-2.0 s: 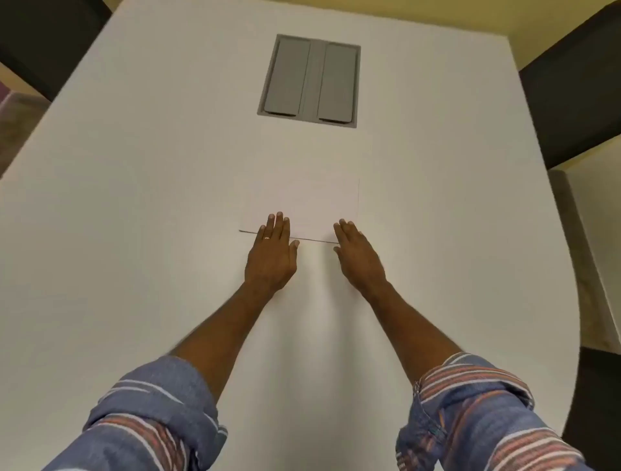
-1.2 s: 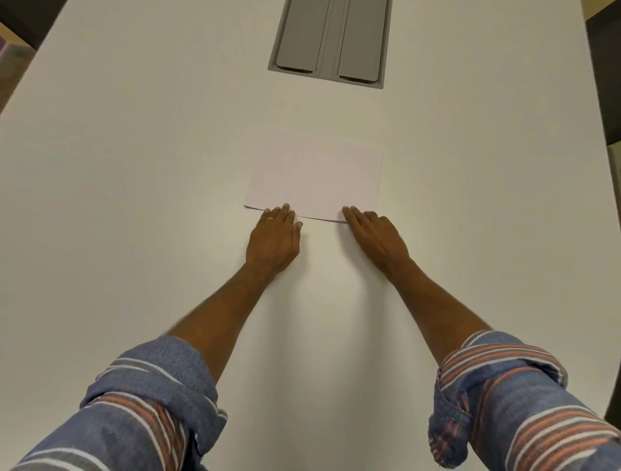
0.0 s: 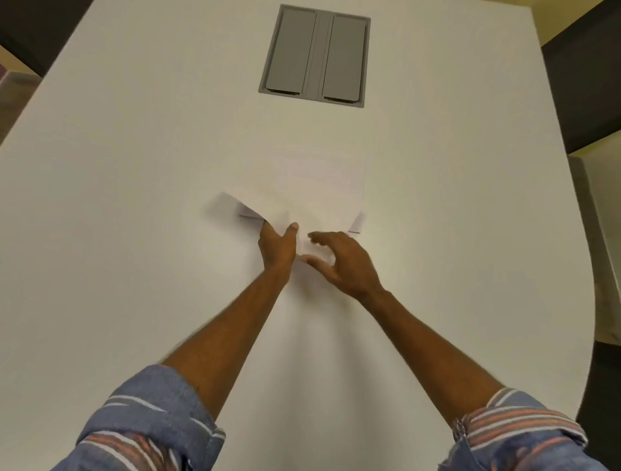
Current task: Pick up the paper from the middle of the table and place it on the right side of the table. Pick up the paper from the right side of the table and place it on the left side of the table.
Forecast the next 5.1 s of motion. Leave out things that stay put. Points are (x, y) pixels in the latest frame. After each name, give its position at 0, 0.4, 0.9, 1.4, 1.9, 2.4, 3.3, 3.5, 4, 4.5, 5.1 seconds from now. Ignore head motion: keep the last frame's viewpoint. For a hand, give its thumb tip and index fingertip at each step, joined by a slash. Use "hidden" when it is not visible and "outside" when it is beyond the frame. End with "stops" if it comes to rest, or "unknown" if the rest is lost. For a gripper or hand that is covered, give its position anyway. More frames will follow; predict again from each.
white sheet of paper: (299, 199) (329, 240) (380, 307) (455, 383) (535, 407) (514, 383) (468, 353) (462, 353) (461, 353) (469, 359) (492, 366)
left hand: (297, 225)/(280, 214) (316, 275)/(303, 253) (379, 377)/(333, 326) (460, 466)/(427, 420) outside/(491, 438) (496, 436)/(460, 402) (490, 411)/(455, 374) (488, 410)/(457, 364) (492, 408)/(450, 360) (485, 390)/(452, 359) (518, 420)/(480, 395)
right hand: (306, 253)/(311, 236) (374, 238)/(375, 225) (450, 291)/(432, 276) (534, 345)/(515, 326) (604, 363)/(577, 342) (564, 349)/(544, 343) (496, 366)/(465, 336) (495, 368)/(458, 338) (498, 363)/(459, 340) (494, 357)/(463, 335) (550, 355)/(530, 313)

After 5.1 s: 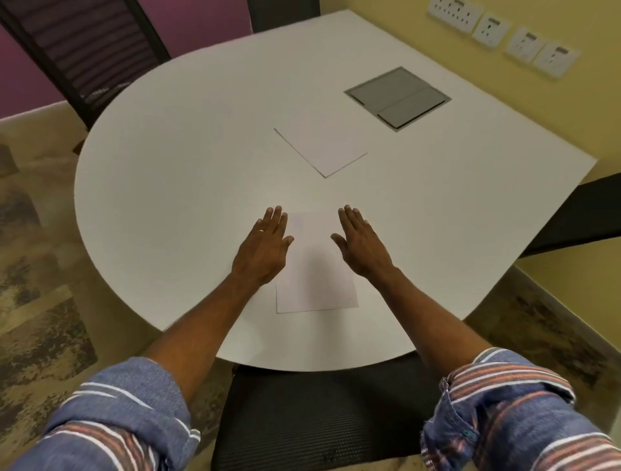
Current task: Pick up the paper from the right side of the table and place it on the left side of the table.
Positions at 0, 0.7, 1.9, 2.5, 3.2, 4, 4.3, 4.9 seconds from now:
left hand: (287, 237)/(281, 213) (326, 199)/(319, 152) outside/(610, 130) (571, 133)/(548, 98) (464, 124)/(444, 101) (393, 132)/(375, 119) (363, 141)/(344, 133) (340, 160)/(322, 162)
right hand: (336, 234)/(345, 209) (404, 203)/(433, 154) outside outside (503, 105)/(499, 79) (406, 132)/(397, 114) (385, 138)/(376, 123) (361, 150)/(353, 142)

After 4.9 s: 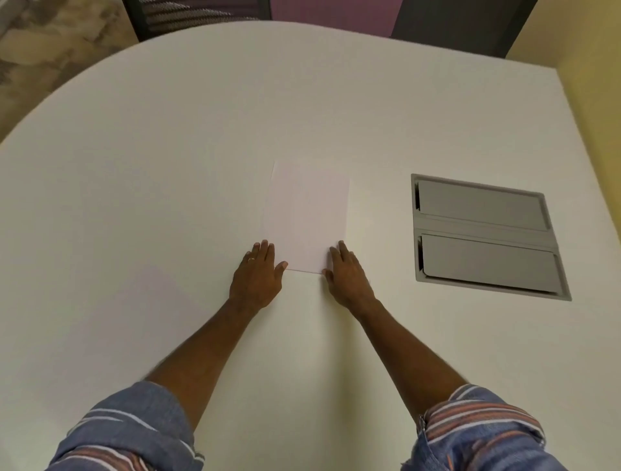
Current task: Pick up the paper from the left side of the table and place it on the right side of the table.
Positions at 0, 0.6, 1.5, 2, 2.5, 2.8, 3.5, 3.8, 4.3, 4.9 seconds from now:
white sheet of paper: (306, 216) (305, 214) (302, 210) (310, 231) (420, 349) (535, 462) outside outside outside outside
left hand: (281, 262)/(268, 244) (280, 263)/(272, 247) (276, 243)/(261, 230) (265, 256)/(260, 242) (365, 368)/(357, 348) (450, 447)/(439, 413) outside/(481, 470) outside/(465, 461) outside/(494, 462) outside/(496, 450)
right hand: (328, 269)/(335, 249) (332, 248)/(350, 236) (335, 247)/(340, 237) (359, 280)/(361, 260) (484, 381)/(481, 353) (577, 468)/(578, 429) outside outside outside outside/(524, 456)

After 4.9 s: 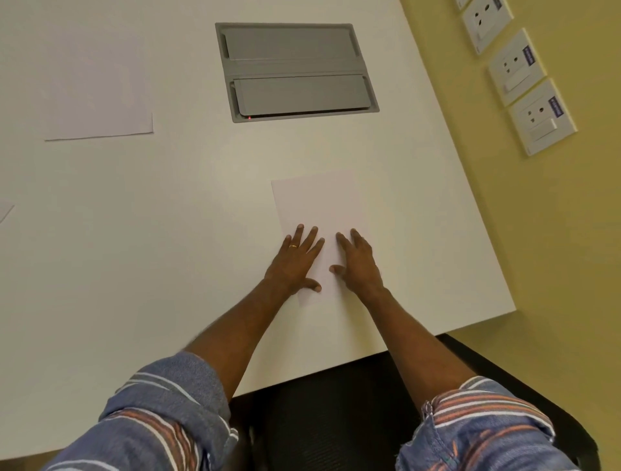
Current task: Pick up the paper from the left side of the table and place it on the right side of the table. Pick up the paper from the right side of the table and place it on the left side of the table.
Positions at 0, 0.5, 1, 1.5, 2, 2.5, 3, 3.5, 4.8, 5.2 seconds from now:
white sheet of paper: (323, 231) (325, 234) (308, 218) stops
left hand: (321, 288)/(320, 236) (317, 287)/(322, 233) (324, 261)/(322, 228) (280, 229)/(270, 193) (17, 223)/outside unknown
right hand: (333, 266)/(343, 233) (333, 265)/(344, 233) (334, 257)/(349, 228) (319, 229)/(323, 204) (60, 186)/(81, 122) outside unknown

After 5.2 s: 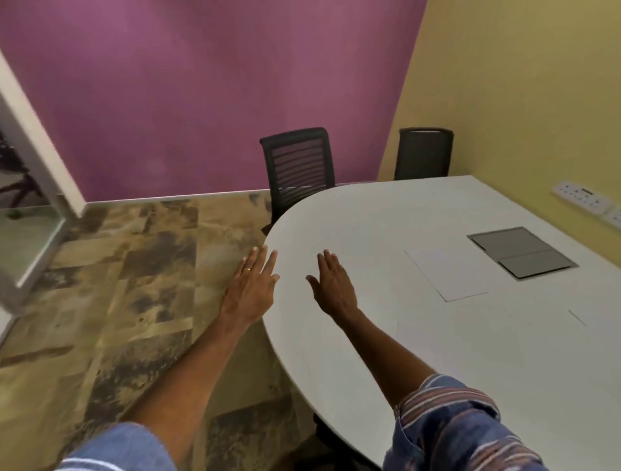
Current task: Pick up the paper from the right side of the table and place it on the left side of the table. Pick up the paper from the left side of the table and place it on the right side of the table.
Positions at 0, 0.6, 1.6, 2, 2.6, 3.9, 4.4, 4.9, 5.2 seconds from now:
white sheet of paper: (448, 272) (448, 272) (448, 272) (448, 272) (448, 272) (443, 268) (438, 259) (416, 256) (390, 254)
left hand: (275, 275)/(271, 250) (295, 230)/(299, 213) (352, 218)/(361, 207) (376, 223)/(386, 216) (409, 240)/(419, 235) (418, 265)/(424, 262) (426, 250)/(422, 257) (400, 237)/(404, 234) (371, 233)/(378, 232)
right hand: (311, 274)/(324, 253) (331, 245)/(349, 234) (387, 242)/(406, 240) (407, 253)/(427, 254) (429, 268)/(440, 264) (452, 284)/(467, 290) (434, 273)/(444, 280) (429, 262)/(433, 272) (400, 258)/(405, 262)

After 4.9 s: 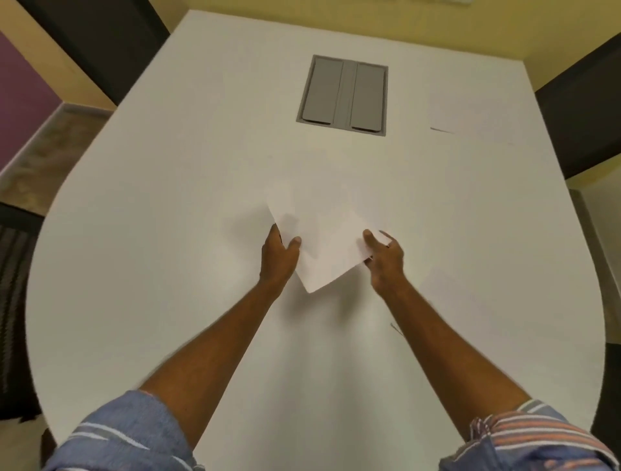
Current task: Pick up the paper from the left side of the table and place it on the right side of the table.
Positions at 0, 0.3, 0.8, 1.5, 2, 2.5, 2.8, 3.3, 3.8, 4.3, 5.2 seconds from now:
white sheet of paper: (320, 228) (298, 271) (211, 318) (111, 309) (85, 286) (106, 285) (121, 278) (125, 271) (131, 270) stops
left hand: (297, 239)/(290, 223) (262, 287)/(259, 266) (146, 310)/(149, 280) (37, 285)/(51, 269) (49, 240)/(67, 231) (72, 245)/(85, 243) (87, 302)/(114, 270) (97, 314)/(124, 269) (98, 308)/(126, 259) stops
right hand: (362, 234)/(369, 235) (342, 277)/(344, 268) (254, 345)/(263, 335) (124, 368)/(130, 376) (82, 336)/(73, 354) (95, 328)/(111, 323) (119, 320)/(136, 313) (106, 298)/(136, 274) stops

